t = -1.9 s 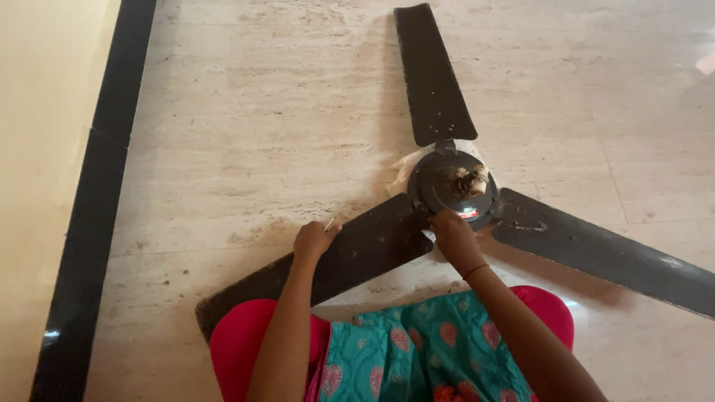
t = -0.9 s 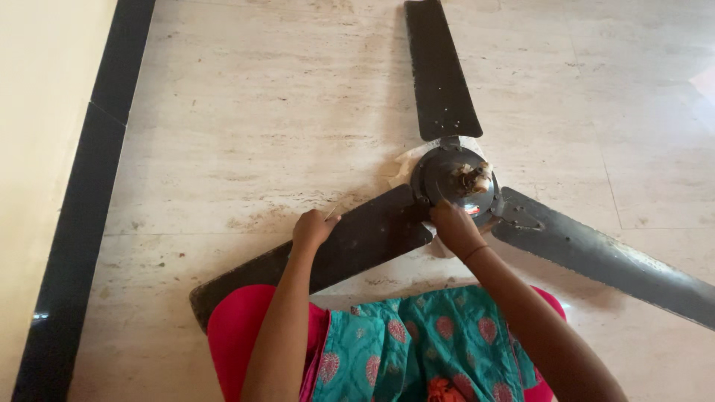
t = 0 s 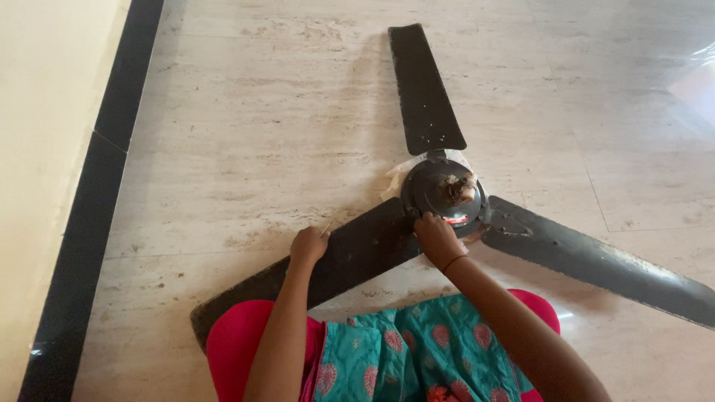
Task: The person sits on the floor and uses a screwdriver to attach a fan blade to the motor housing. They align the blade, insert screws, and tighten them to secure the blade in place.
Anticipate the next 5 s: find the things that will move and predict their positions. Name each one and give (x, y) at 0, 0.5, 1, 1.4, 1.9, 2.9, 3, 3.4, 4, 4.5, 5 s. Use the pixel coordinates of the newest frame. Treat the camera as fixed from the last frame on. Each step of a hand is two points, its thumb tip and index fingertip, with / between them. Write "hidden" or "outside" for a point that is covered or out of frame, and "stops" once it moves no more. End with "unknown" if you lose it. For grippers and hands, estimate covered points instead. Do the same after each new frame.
green-handled screwdriver: (324, 232) (317, 225) (317, 248) (375, 285) (345, 271) (303, 240) (303, 241) (301, 241) (378, 301) (369, 293) (315, 225)
left hand: (330, 234)/(319, 240) (319, 228)/(314, 235) (323, 218)/(332, 226) (372, 254)/(389, 258) (358, 239)/(360, 243) (340, 229)/(320, 239) (340, 229)/(317, 241) (341, 228)/(320, 240) (364, 261)/(387, 261) (362, 256)/(386, 250) (318, 222)/(316, 219)
right hand: (420, 231)/(422, 231) (424, 228)/(427, 227) (425, 236)/(427, 229) (400, 280)/(398, 268) (421, 237)/(416, 226) (426, 229)/(425, 226) (424, 231)/(424, 228) (426, 225)/(432, 224) (408, 284)/(408, 267) (380, 285)/(377, 275) (451, 235)/(447, 228)

